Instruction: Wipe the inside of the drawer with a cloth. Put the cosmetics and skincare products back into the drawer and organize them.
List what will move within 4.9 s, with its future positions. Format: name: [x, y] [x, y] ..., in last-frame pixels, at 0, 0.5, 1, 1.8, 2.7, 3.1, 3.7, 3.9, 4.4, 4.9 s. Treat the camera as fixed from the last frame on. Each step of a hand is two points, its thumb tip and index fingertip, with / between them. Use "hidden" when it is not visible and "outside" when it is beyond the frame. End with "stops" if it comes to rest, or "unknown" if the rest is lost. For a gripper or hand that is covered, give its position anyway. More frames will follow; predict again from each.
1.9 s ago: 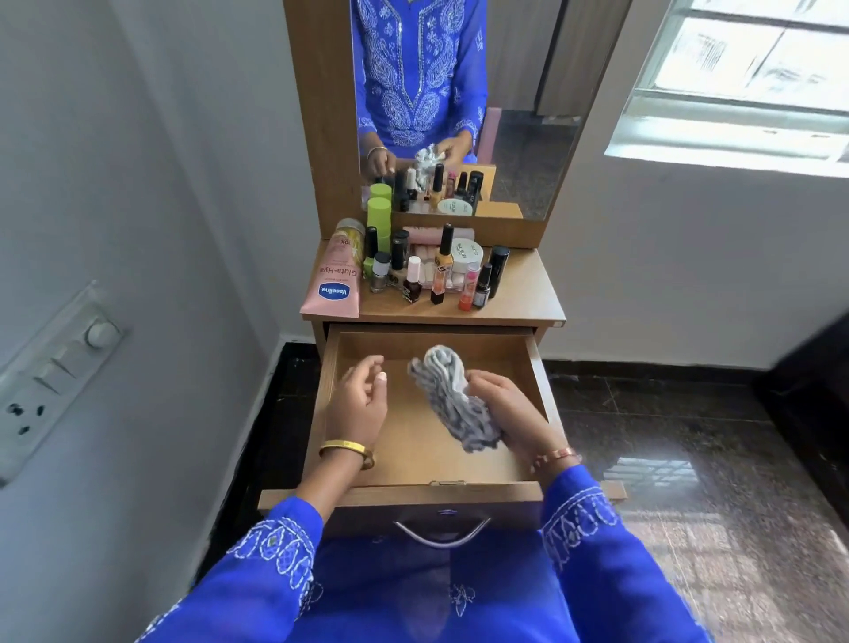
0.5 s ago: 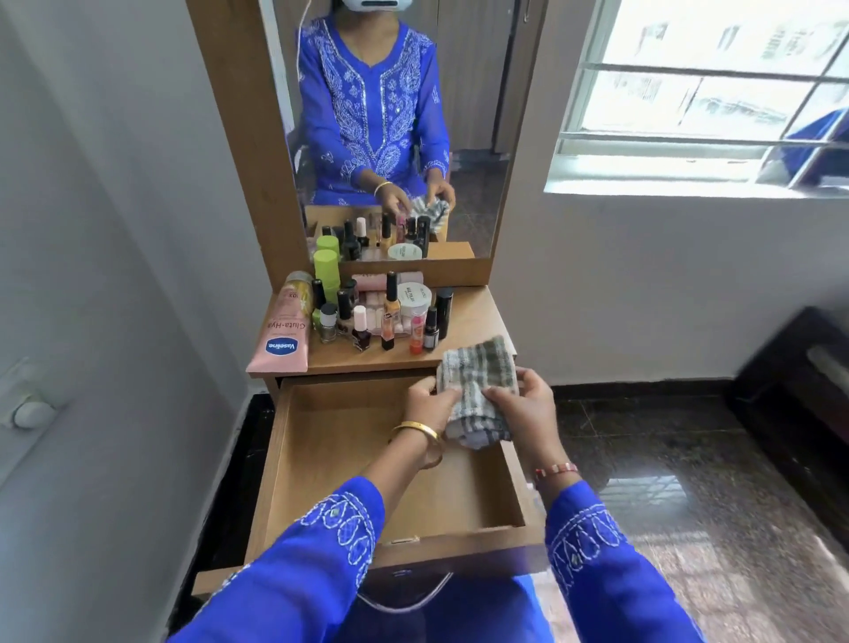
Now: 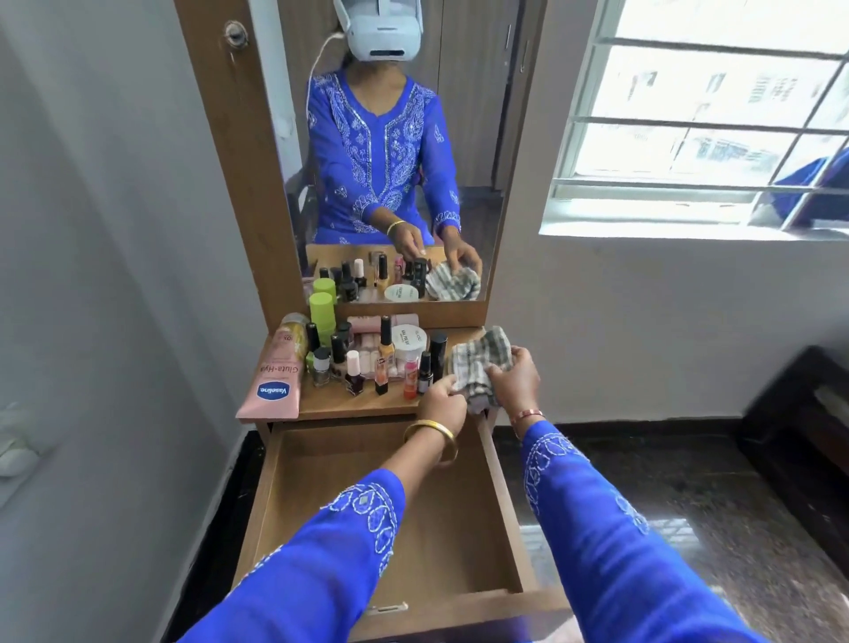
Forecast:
checked grey-green cloth: [478, 365] [478, 363] [465, 337] [467, 348] stops
black cosmetic tube: [436, 354] [436, 354] [436, 354] [438, 359] [407, 472] [396, 474] [468, 442] [466, 445] [462, 441] hidden
left hand: [457, 399]/[456, 375] [455, 403]/[456, 378] [453, 389]/[457, 368] [407, 397]/[425, 383] [379, 469]/[394, 482] [371, 484]/[376, 471] [408, 479]/[416, 466] [413, 482]/[426, 472] [410, 468]/[425, 461] [392, 415]/[405, 407]
right hand: [489, 367]/[501, 354] [481, 387]/[482, 374] [473, 367]/[470, 361] [450, 354]/[427, 329] [412, 465]/[415, 446] [403, 465]/[408, 460] [472, 439]/[476, 420] [481, 446]/[474, 431] [474, 438]/[469, 425] [409, 374]/[411, 345]

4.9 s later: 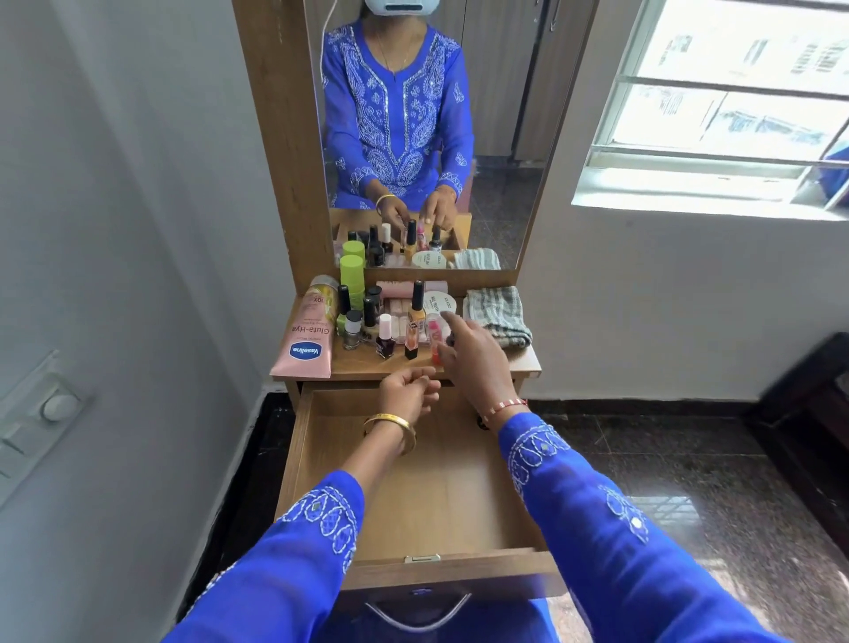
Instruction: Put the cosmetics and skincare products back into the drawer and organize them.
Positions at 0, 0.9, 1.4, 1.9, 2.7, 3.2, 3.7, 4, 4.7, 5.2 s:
pink lip balm with red base: [435, 342] [422, 356] [403, 376] [377, 391] [461, 434] [460, 436] [465, 445] [482, 418] [485, 422] [488, 424]
peach lipstick with black base: [411, 339] [411, 339] [411, 339] [402, 350] [501, 422] [498, 428] stops
left hand: [423, 379]/[436, 373] [404, 366]/[413, 360] [402, 363]/[404, 364] [371, 377]/[371, 368] [460, 430]/[463, 417] [459, 432]/[461, 417] [467, 435]/[459, 412] [450, 430]/[448, 412] [442, 436]/[455, 431] [433, 403]/[445, 398]
right hand: [442, 340]/[444, 311] [428, 358]/[437, 367] [422, 377]/[421, 383] [404, 342]/[403, 333] [503, 422]/[498, 415] [504, 428]/[497, 416] [468, 413]/[456, 411] [497, 406]/[487, 402] [491, 420]/[486, 419] [473, 360]/[478, 352]

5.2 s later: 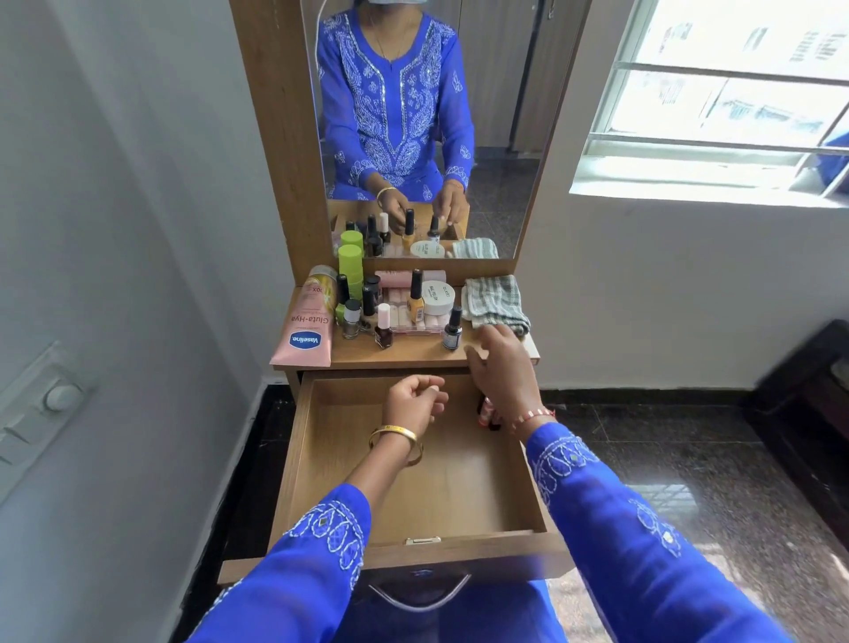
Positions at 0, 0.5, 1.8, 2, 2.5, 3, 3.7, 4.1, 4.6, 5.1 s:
grey nail polish with black cap: [452, 330] [451, 333] [495, 440] [508, 457] [502, 471] [497, 464] stops
pink Vaseline tube: [309, 320] [309, 320] [309, 320] [309, 320] [309, 320] [309, 320] [309, 320] [307, 318] [291, 355] [309, 422]
left hand: [432, 390]/[444, 385] [416, 362]/[424, 360] [441, 446]/[451, 439] [449, 456]/[464, 455] [446, 457]/[460, 458] [433, 442]/[448, 438] [272, 369]/[262, 355] [274, 354]/[267, 340] [256, 364]/[268, 366] [275, 377]/[276, 376]
right hand: [472, 348]/[477, 339] [461, 327]/[455, 319] [498, 437]/[505, 433] [516, 450]/[512, 443] [517, 446]/[512, 442] [490, 422]/[493, 412] [334, 357]/[341, 377] [319, 353]/[324, 357] [334, 390]/[325, 395] [354, 432]/[358, 433]

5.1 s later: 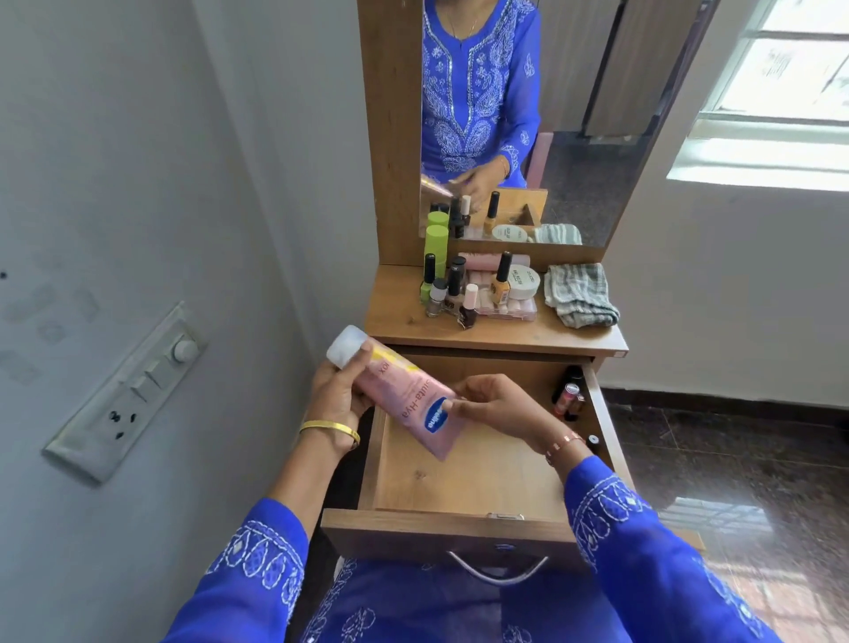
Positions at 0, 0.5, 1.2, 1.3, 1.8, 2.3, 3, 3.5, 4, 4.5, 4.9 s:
pink Vaseline tube: [401, 391] [492, 471] [458, 492] [457, 492] stops
dark nail polish with white cap: [468, 306] [468, 306] [468, 306] [468, 306] [468, 306] [472, 310] [431, 319] [411, 314] [425, 328] [404, 358] [368, 375]
nude nail polish with black cap: [452, 292] [452, 292] [452, 292] [452, 292] [452, 292] [452, 292] [452, 292] [455, 290] [467, 303] [461, 351] [407, 384]
left hand: [371, 345]/[370, 345] [436, 416]/[424, 396] [429, 483]/[438, 465] [429, 483]/[436, 465] [446, 396]/[447, 389] [447, 323]/[449, 309] [427, 322]/[426, 323] [409, 317]/[405, 306] [423, 334]/[416, 319] [401, 366]/[396, 351] [367, 380]/[361, 369]
right hand: [441, 405]/[443, 406] [488, 469]/[475, 439] [485, 468]/[477, 458] [490, 472]/[482, 462] [482, 345]/[481, 339] [482, 302]/[478, 292] [474, 277]/[462, 280] [471, 280]/[455, 266] [486, 287]/[474, 277] [469, 323]/[473, 319] [416, 368]/[413, 365]

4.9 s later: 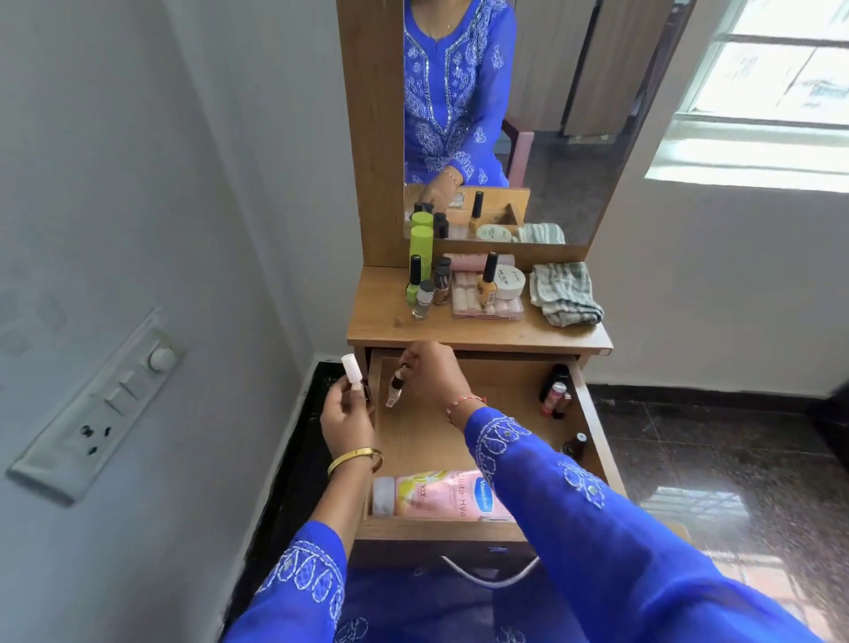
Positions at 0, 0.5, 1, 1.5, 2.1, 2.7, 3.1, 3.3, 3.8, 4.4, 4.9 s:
dark nail polish with white cap: [356, 379] [360, 379] [386, 380] [417, 381] [402, 401] [387, 401] stops
clear bottle with silver neck and black top: [423, 298] [423, 298] [423, 298] [423, 298] [423, 298] [423, 298] [423, 298] [423, 298] [420, 307] [399, 313] [402, 332]
left hand: [355, 385]/[349, 373] [360, 385]/[352, 372] [387, 390]/[381, 375] [367, 395]/[375, 376] [363, 398]/[374, 377] [365, 394]/[374, 379] [372, 362]/[384, 347] [388, 318]/[397, 306] [420, 313]/[417, 294] [414, 316]/[405, 307] [410, 333]/[397, 319]
right hand: [405, 370]/[401, 367] [395, 372]/[385, 366] [400, 374]/[388, 365] [424, 377]/[419, 373] [409, 397]/[406, 392] [402, 404]/[393, 395] [439, 330]/[433, 328] [440, 293]/[435, 268] [422, 299]/[424, 284] [447, 279]/[436, 269] [452, 293]/[445, 290]

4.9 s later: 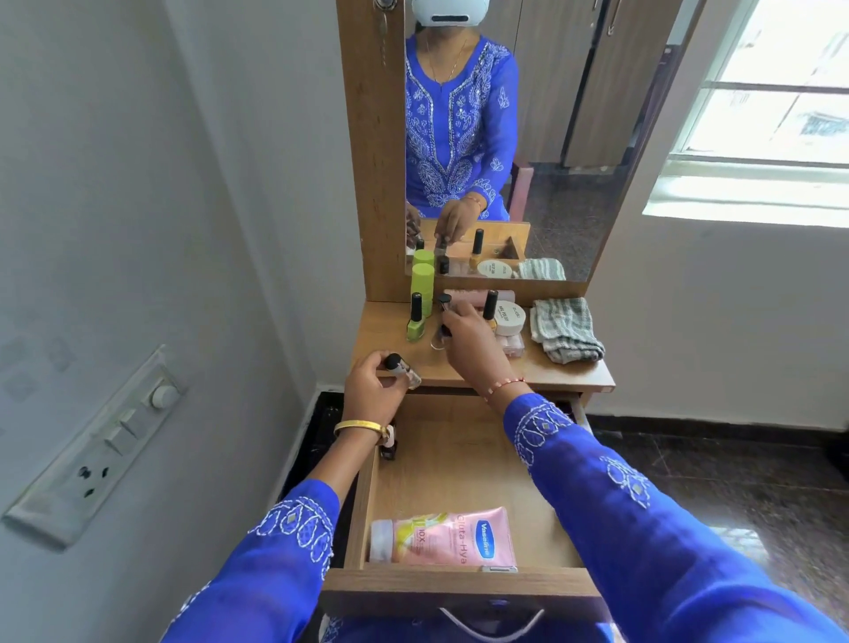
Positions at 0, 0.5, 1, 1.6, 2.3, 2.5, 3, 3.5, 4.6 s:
clear bottle with silver neck and black top: [402, 370] [374, 412] [371, 427] [374, 430] [402, 441] [419, 437] stops
small glass bottle with dark cap: [442, 330] [431, 423] [407, 444] stops
left hand: [409, 371]/[397, 356] [375, 419]/[364, 397] [374, 437]/[363, 408] [378, 438]/[367, 409] [400, 448]/[375, 399] [405, 449]/[389, 406] [376, 442]/[382, 420] [376, 441]/[382, 421] [382, 443]/[390, 426]
right hand: [451, 331]/[444, 328] [436, 422]/[431, 404] [415, 444]/[407, 431] [413, 443]/[398, 430] [402, 437]/[397, 417] [426, 431]/[422, 415] [425, 444]/[419, 433] stops

